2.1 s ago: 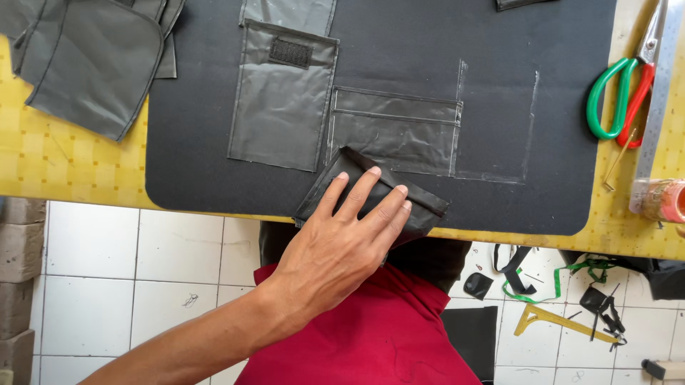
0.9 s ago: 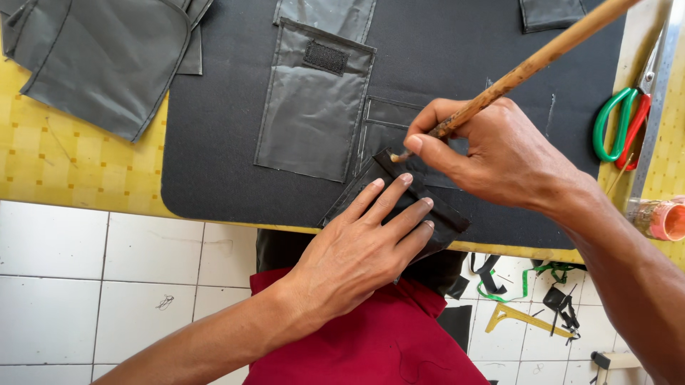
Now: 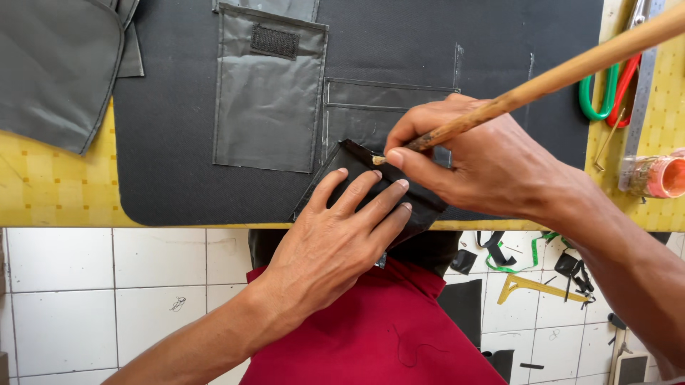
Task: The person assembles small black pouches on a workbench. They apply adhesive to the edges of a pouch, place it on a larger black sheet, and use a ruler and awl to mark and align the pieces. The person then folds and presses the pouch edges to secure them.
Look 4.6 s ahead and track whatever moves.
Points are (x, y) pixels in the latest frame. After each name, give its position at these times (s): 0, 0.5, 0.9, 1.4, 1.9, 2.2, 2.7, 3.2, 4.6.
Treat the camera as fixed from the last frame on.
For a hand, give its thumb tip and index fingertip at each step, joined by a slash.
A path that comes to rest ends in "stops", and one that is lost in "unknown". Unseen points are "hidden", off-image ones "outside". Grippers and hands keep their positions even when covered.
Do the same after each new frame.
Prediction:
black pouch with folded edges: (369, 201) (370, 200) (370, 203) (365, 210) (365, 209) (370, 208) (396, 192) outside outside
long wooden glue brush: (541, 86) (568, 131) (589, 168) (632, 217) (591, 259) (474, 271) (510, 260) (660, 139) hidden
left hand: (381, 230)/(402, 210) (384, 222)/(401, 210) (381, 223)/(410, 196) (384, 226)/(403, 202) (382, 241)/(394, 209) (398, 253)/(395, 211) (410, 250)/(390, 253) outside/(611, 2) (244, 51)/outside
right hand: (395, 156)/(397, 157) (426, 186)/(433, 185) (455, 200)/(458, 199) (558, 209)/(547, 204) (551, 201)/(541, 211) (422, 240)/(439, 224) (463, 208)/(475, 201) outside unknown

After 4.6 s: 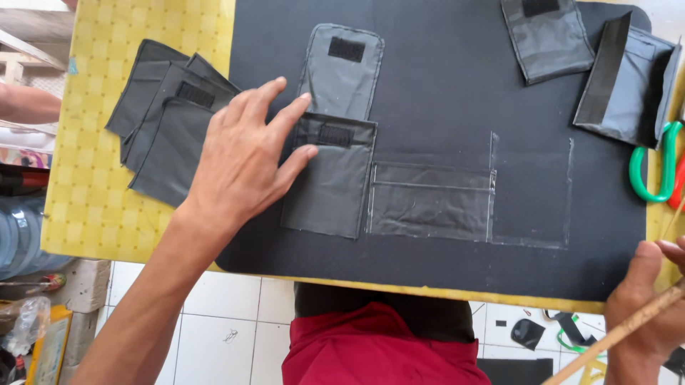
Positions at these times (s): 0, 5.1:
rectangular black pocket with velcro: (329, 176) (293, 182)
left hand: (311, 148)/(305, 96) (263, 151)/(267, 132)

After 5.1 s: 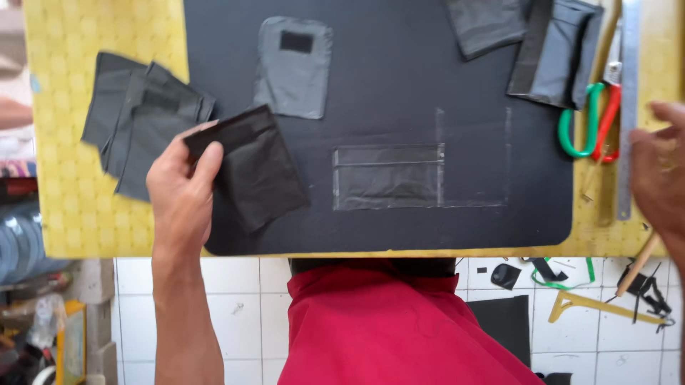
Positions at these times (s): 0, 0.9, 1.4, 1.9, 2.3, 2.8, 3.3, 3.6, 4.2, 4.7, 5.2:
rectangular black pocket with velcro: (252, 169) (299, 165) (296, 161) (293, 165) stops
left hand: (216, 146)/(217, 128) (261, 175)/(247, 120) (260, 197)/(264, 170) (256, 201)/(265, 173) (254, 201)/(262, 173) (253, 203)/(262, 176) (253, 204)/(263, 173) (253, 203)/(263, 174) (256, 201)/(265, 172) stops

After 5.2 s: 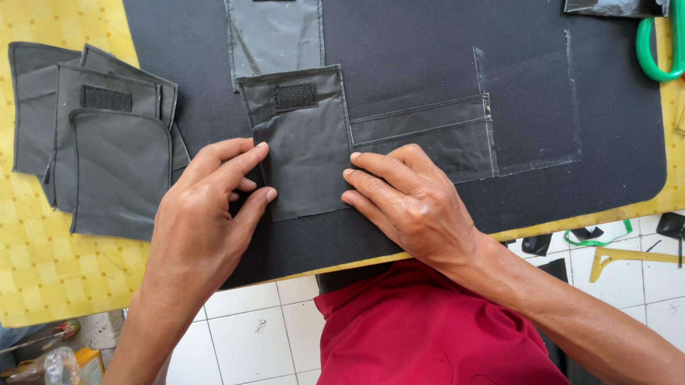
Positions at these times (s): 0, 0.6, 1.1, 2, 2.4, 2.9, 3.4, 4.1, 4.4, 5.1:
rounded black flap with velcro: (276, 32) (276, 32) (276, 32) (276, 32) (276, 32) (276, 32) (268, 18) outside outside outside
left hand: (266, 192)/(267, 152) (267, 194)/(267, 153) (269, 196)/(267, 153) (263, 198)/(264, 153) (267, 192)/(261, 146) (337, 176)/(346, 131) (325, 170)/(342, 131) (326, 162)/(336, 138) (325, 157)/(331, 156) (347, 178)/(345, 139)
right hand: (344, 190)/(348, 173) (381, 168)/(356, 170) (372, 185)/(350, 183) (362, 190)/(346, 187) (362, 196)/(349, 186) (356, 179)/(349, 168) (288, 13)/outside outside outside outside

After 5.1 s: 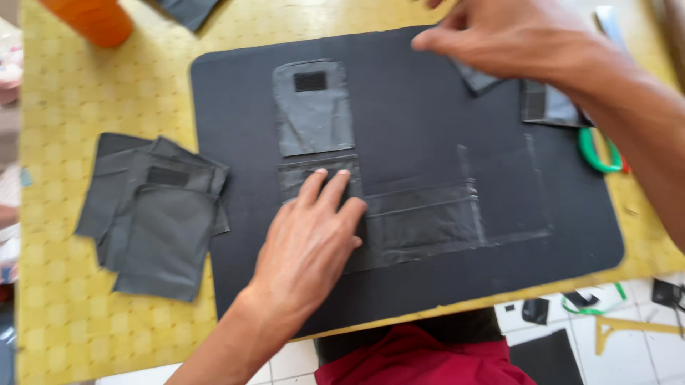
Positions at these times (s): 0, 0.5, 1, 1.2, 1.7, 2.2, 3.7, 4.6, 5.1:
rounded black flap with velcro: (314, 108) (314, 108) (314, 108) (297, 114) (305, 115) stops
steel ruler: (612, 32) (612, 32) (612, 32) (612, 32) (612, 32) (612, 32) hidden (355, 269) (357, 268)
left hand: (353, 245)/(352, 214) (348, 249)/(350, 212) (346, 247)/(343, 220) (336, 228)/(339, 224) (339, 227)/(342, 224) (350, 251)/(352, 219) (349, 248)/(345, 205) (330, 239)/(347, 188) (352, 250)/(350, 195)
right hand: (415, 39)/(468, 59) (577, 67)/(585, 55) (342, 151)/(316, 148) (319, 148)/(292, 138) (324, 132)/(311, 136) unknown

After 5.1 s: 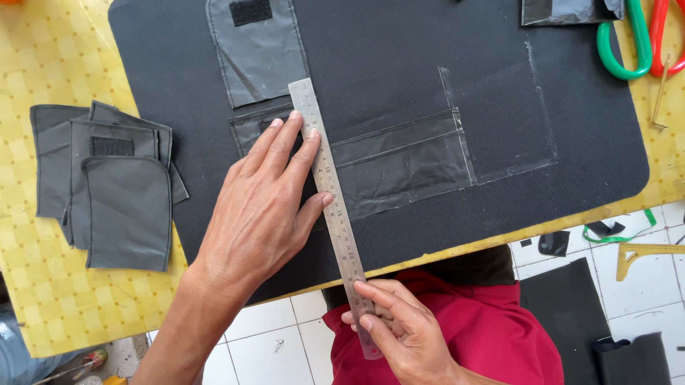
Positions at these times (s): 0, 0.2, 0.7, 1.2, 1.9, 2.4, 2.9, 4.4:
steel ruler: (336, 219) (341, 216) (344, 228) (340, 228) (332, 232) (329, 226) (329, 223) (307, 259)
thin brass awl: (660, 93) (660, 93) (657, 119) (654, 138) (339, 71) (324, 87) (326, 121) (372, 249)
left hand: (327, 200)/(316, 138) (332, 196)/(322, 133) (333, 200)/(318, 136) (332, 203)/(315, 138) (328, 203)/(312, 138) (328, 206)/(313, 137) (328, 206)/(313, 138) (334, 194)/(298, 127)
right hand: (367, 319)/(355, 288) (376, 322)/(373, 280) (654, 102)/outside (667, 101)/(647, 85) (339, 69)/(333, 76) (331, 84)/(324, 91) (329, 128)/(332, 132) (370, 296)/(376, 253)

